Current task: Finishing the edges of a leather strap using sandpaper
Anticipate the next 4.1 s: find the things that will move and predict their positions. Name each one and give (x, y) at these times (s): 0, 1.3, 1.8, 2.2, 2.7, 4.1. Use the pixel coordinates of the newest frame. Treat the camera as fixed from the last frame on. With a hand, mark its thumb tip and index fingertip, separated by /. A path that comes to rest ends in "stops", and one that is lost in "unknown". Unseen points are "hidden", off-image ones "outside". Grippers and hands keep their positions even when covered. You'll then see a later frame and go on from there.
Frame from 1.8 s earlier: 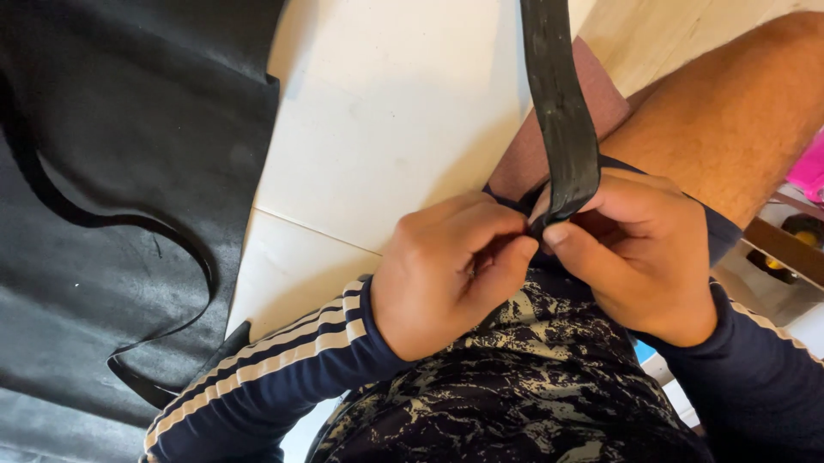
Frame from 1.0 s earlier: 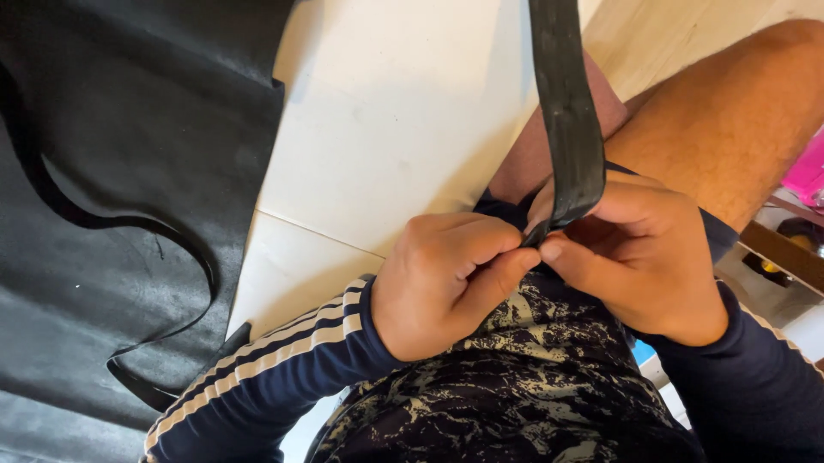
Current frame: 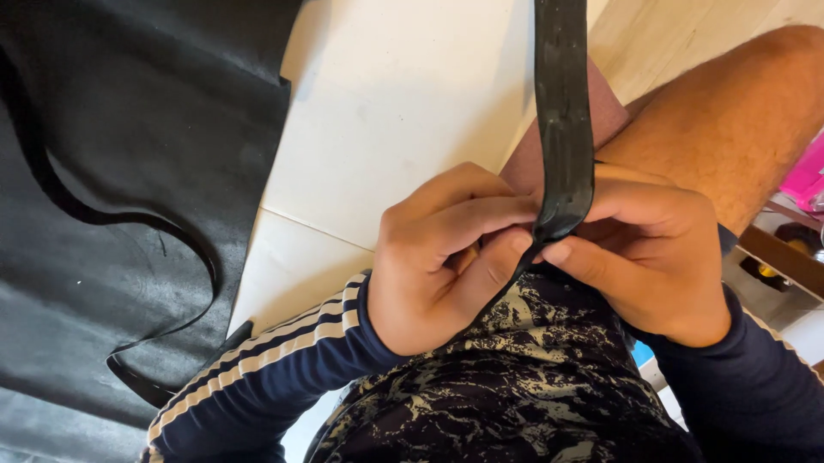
wide black leather strap: (566, 148) (537, 169) (543, 170) (558, 164) (551, 167) (559, 164)
left hand: (520, 234)/(542, 211) (527, 242)/(518, 259) (531, 247)/(520, 264) (540, 235)/(527, 216) (528, 221)/(516, 236) (469, 229)/(514, 238)
right hand: (543, 248)/(539, 231) (546, 234)/(533, 220) (543, 243)/(536, 238) (549, 235)/(540, 233) (540, 232)/(533, 232) (555, 228)/(549, 224)

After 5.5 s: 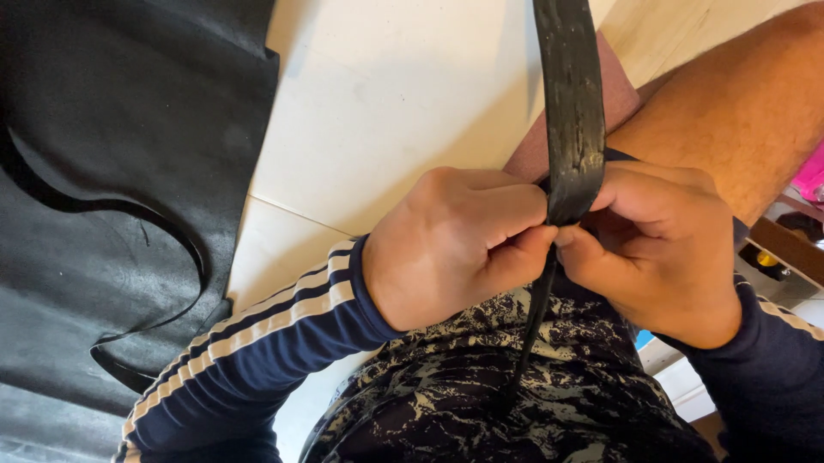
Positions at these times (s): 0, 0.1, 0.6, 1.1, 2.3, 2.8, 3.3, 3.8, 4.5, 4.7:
wide black leather strap: (577, 154) (585, 146) (605, 143) (644, 134) (709, 132) (707, 123) (722, 110) outside (582, 58) (593, 52)
left hand: (543, 220)/(497, 241) (551, 217)/(512, 234) (551, 230)/(509, 252) (562, 232)/(513, 258) (560, 247)/(509, 269) (571, 271)/(524, 271) (583, 289)/(526, 267) (572, 332)/(500, 307) (553, 218)/(571, 222) (561, 225)/(520, 254)
right hand: (555, 219)/(555, 220) (559, 212)/(555, 196) (559, 223)/(556, 219) (578, 203)/(569, 215) (575, 234)/(576, 222) (569, 239)/(553, 221) (565, 232)/(568, 234) (636, 185)/(653, 223) (508, 276)/(566, 285) (522, 310)/(573, 292)

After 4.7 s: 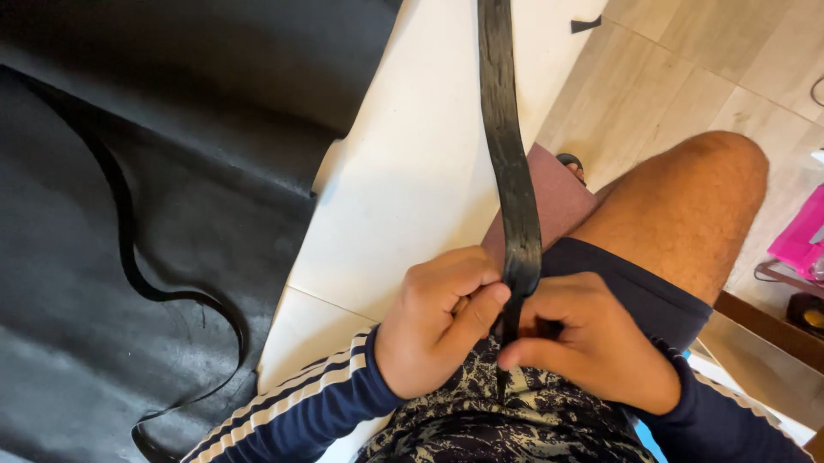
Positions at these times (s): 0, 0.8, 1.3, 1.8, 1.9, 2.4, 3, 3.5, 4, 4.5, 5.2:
wide black leather strap: (512, 180) (503, 184) (514, 203) (522, 221) (522, 221) (522, 227) (526, 222) (526, 225) (534, 226) (539, 223) (541, 218)
left hand: (503, 285)/(483, 310) (487, 268)/(514, 276) (510, 283)/(502, 297) (504, 289)/(503, 293) (505, 288)/(511, 294) (501, 291)/(490, 306) (499, 288)/(488, 294) (503, 290)/(489, 294) (505, 291)/(480, 306) (499, 290)/(467, 310) (494, 283)/(463, 306)
right hand: (496, 361)/(539, 347) (537, 274)/(531, 270) (524, 292)/(524, 275) (520, 291)/(519, 278) (522, 292)/(525, 281) (514, 293)/(504, 276) (522, 290)/(519, 282) (523, 281)/(516, 280) (530, 280)/(521, 270) (529, 285)/(516, 284) (515, 282)/(510, 283)

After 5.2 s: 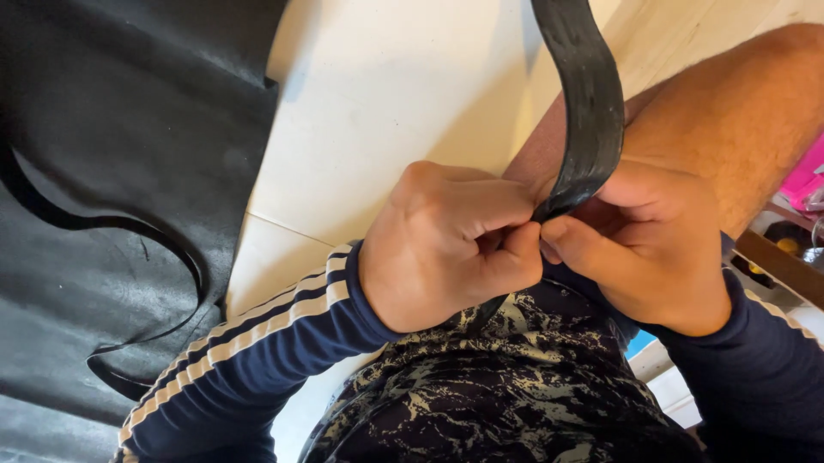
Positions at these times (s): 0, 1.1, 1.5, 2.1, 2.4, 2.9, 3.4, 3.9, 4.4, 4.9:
wide black leather strap: (594, 131) (590, 126) (592, 127) (578, 128) (577, 127) (608, 129) (598, 130) (583, 116) stops
left hand: (517, 219)/(477, 250) (531, 197)/(523, 220) (531, 195)/(511, 223) (539, 214)/(510, 226) (535, 211)/(492, 239) (545, 203)/(548, 200) (550, 198)/(568, 191) (533, 188)/(526, 200) (540, 190)/(523, 216) (538, 212)/(547, 222)
right hand: (540, 215)/(533, 216) (552, 210)/(550, 223) (544, 202)/(547, 216) (551, 202)/(553, 199) (556, 194)/(553, 212) (557, 210)/(558, 216) (547, 223)/(538, 215) (540, 213)/(553, 181) (555, 192)/(552, 182) (558, 198)/(553, 211)

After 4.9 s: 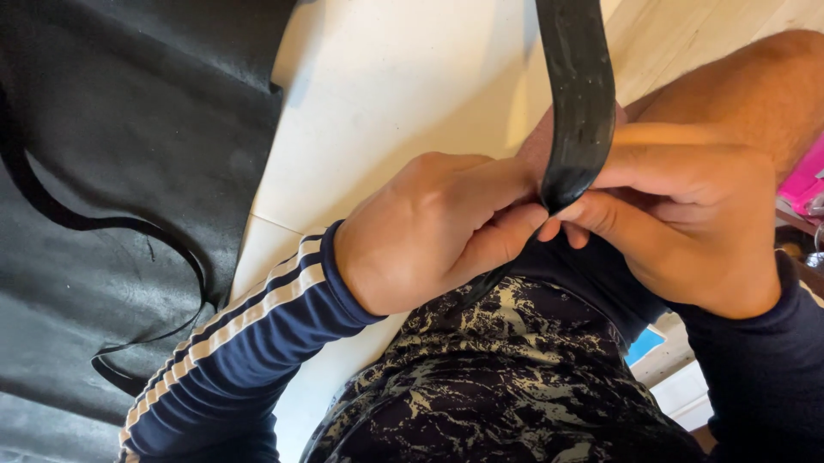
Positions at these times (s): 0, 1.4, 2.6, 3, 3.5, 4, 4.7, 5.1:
wide black leather strap: (582, 122) (590, 125) (676, 62) (726, 54) (576, 69) (588, 66) (626, 75) (644, 81)
left hand: (536, 211)/(544, 220) (539, 201)/(526, 231) (581, 249)/(509, 249) (584, 274)/(536, 264) (556, 165)/(551, 213) (562, 174)/(593, 189) (594, 183)/(605, 190) (604, 186)/(591, 194)
right hand: (556, 198)/(551, 211) (557, 201)/(558, 202) (595, 156)/(602, 167) (664, 187)/(643, 178) (553, 229)/(551, 219) (636, 166)/(601, 155) (623, 178)/(617, 150) (620, 190)/(604, 170)

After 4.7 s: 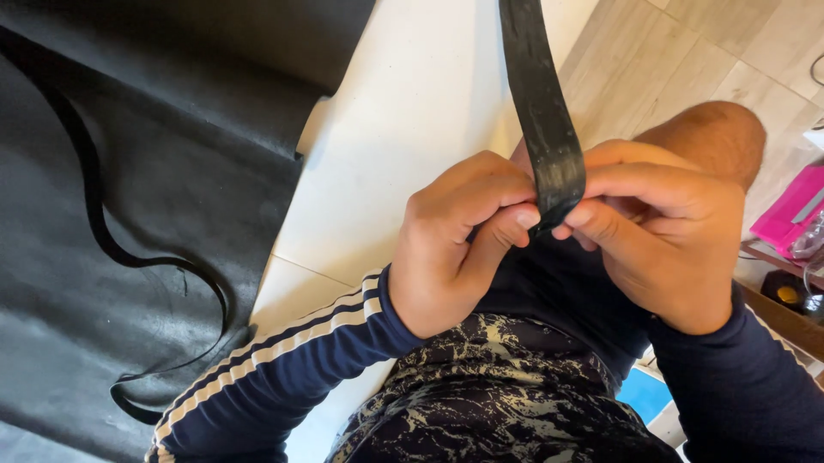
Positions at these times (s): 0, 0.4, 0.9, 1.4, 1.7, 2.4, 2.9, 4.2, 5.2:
wide black leather strap: (550, 135) (561, 138) (553, 147) (557, 158) (552, 164) (548, 168) (546, 173) (546, 165) (607, 148)
left hand: (530, 205)/(545, 213) (540, 209)/(535, 217) (536, 215)/(537, 216) (537, 225)/(523, 237) (527, 228)/(510, 241) (520, 224)/(483, 247) (530, 232)/(496, 245) (517, 230)/(467, 245) (535, 247)/(489, 259)
right hand: (565, 208)/(558, 188) (559, 214)/(549, 202) (551, 213)/(549, 187) (558, 218)/(559, 201) (546, 234)/(550, 211) (533, 222)/(523, 207) (532, 222)/(536, 228) (526, 203)/(529, 217) (553, 211)/(556, 204)

